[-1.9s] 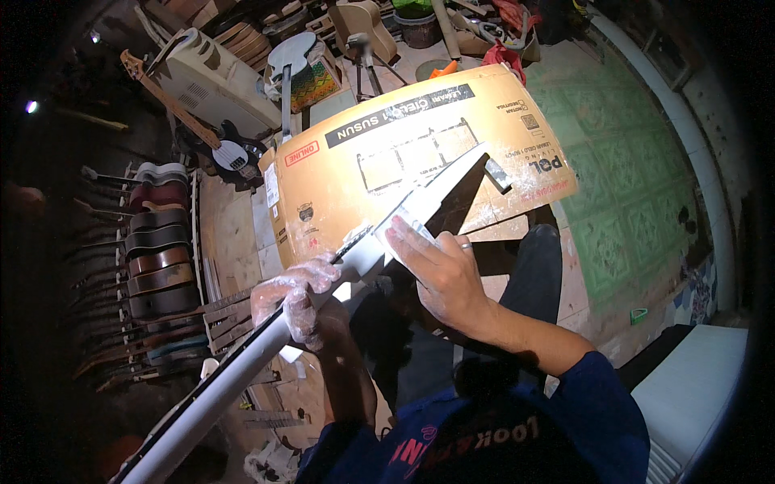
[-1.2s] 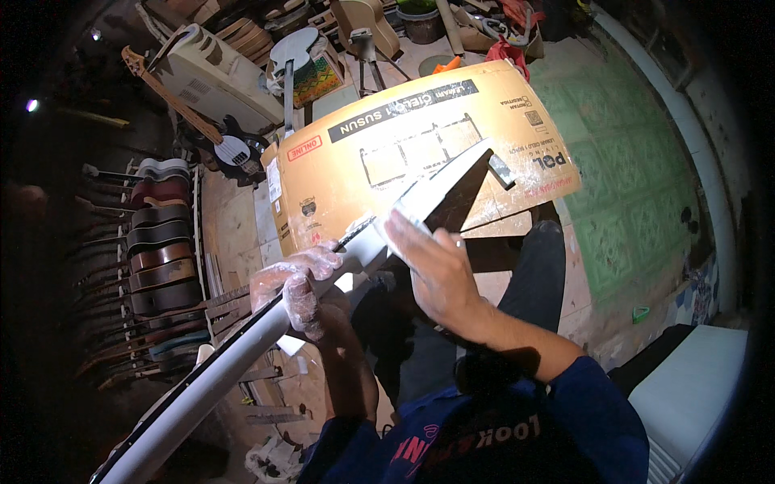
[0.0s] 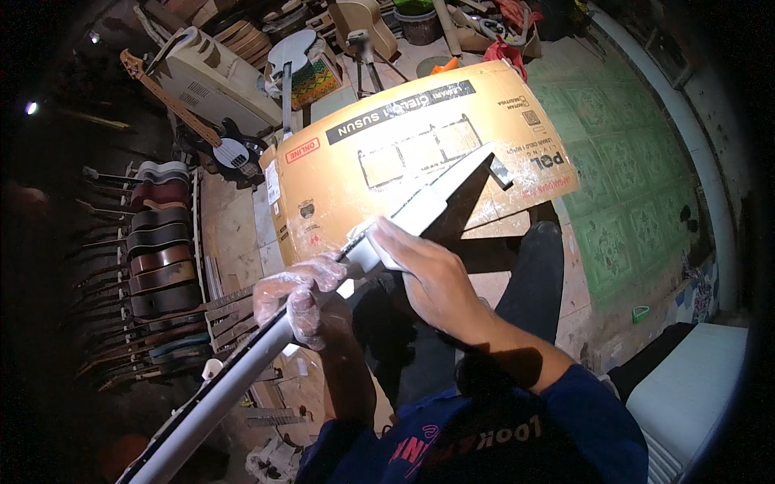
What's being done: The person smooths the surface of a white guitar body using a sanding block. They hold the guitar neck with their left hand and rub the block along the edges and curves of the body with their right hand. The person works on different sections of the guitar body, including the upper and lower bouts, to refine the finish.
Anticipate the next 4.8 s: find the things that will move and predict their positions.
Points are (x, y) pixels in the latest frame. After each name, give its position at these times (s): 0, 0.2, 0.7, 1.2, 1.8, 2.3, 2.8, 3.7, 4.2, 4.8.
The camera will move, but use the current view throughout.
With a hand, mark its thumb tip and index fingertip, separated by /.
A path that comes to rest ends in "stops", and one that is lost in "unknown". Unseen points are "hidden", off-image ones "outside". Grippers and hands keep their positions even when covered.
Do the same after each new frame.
white electric guitar: (363, 255) (364, 254) (367, 253) (373, 249) (372, 248) (362, 246) (353, 254) (301, 264) (308, 247) (319, 238)
folded piece of sandpaper: (384, 247) (393, 260) (386, 242) (394, 223) (415, 209) (426, 194) (432, 206) (446, 191) (515, 176) (517, 182)
left hand: (295, 297)/(302, 285) (293, 292)/(294, 281) (292, 292)/(300, 283) (288, 289)/(297, 284) (281, 293)/(291, 284) (269, 294)/(275, 284) (235, 326)/(249, 301) (173, 300)/(191, 290) (176, 264)/(193, 255) (181, 248)/(196, 242)
right hand: (412, 271)/(385, 235) (412, 281)/(386, 246) (414, 272)/(388, 236) (421, 251)/(395, 217) (429, 241)/(401, 209) (443, 215)/(423, 180) (452, 227)/(431, 196) (463, 199)/(449, 179) (519, 188)/(516, 168) (519, 195)/(516, 173)

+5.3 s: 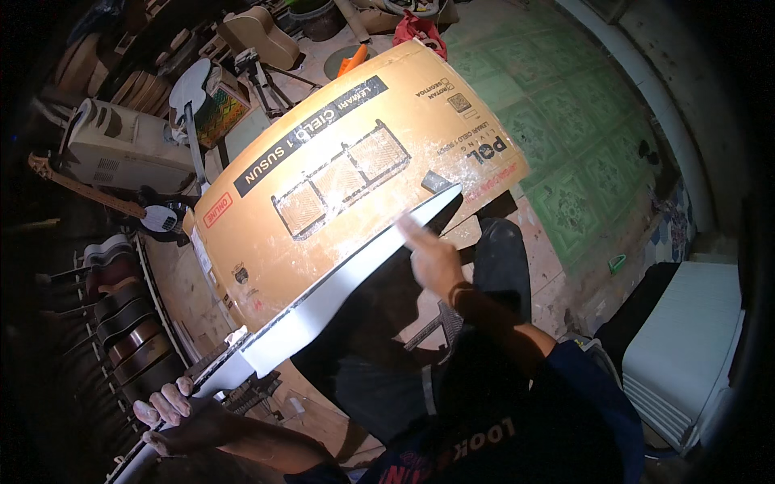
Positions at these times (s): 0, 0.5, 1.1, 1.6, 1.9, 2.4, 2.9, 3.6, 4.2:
white electric guitar: (252, 358) (264, 375) (254, 394) (256, 406) (257, 402) (255, 395) (261, 383) (258, 361) (230, 336)
folded piece of sandpaper: (406, 229) (337, 297) (290, 372) (284, 388) (302, 378) (290, 370) (295, 361) (451, 192) (467, 175)
left hand: (147, 436)/(155, 420) (174, 467)/(172, 442) (187, 457)/(191, 440) (196, 457)/(192, 442) (197, 456)/(190, 441) (186, 453)/(182, 437) (176, 448)/(179, 435) (157, 437)/(162, 423) (129, 390)/(133, 379)
right hand: (421, 243)/(403, 220) (364, 328)/(334, 294) (324, 395)/(282, 370) (310, 405)/(264, 381) (337, 380)/(287, 371) (330, 377)/(281, 364) (342, 365)/(291, 350) (453, 209)/(444, 183) (481, 192)/(478, 169)

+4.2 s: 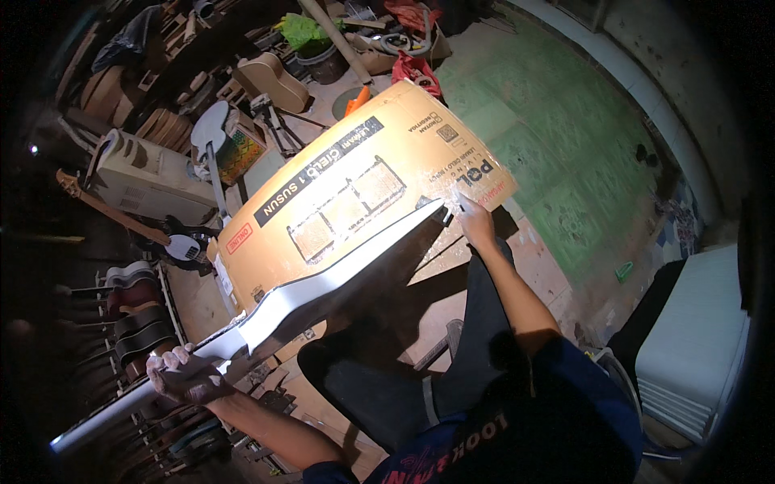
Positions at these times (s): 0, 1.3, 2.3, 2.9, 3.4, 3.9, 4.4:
white electric guitar: (245, 336) (269, 377) (241, 371) (238, 362) (235, 362) (233, 368) (230, 365)
folded piece of sandpaper: (453, 200) (317, 343) (255, 344) (253, 339) (295, 342) (293, 324) (281, 333)
left hand: (150, 374)/(155, 364) (231, 414)/(227, 403) (231, 396)/(213, 395) (229, 391)/(210, 387) (218, 386)/(202, 383) stops
right hand: (466, 213)/(462, 193) (322, 365)/(308, 339) (288, 367)/(253, 333) (285, 362)/(252, 328) (305, 347)/(295, 335) (288, 340)/(289, 326) (267, 335)/(275, 328)

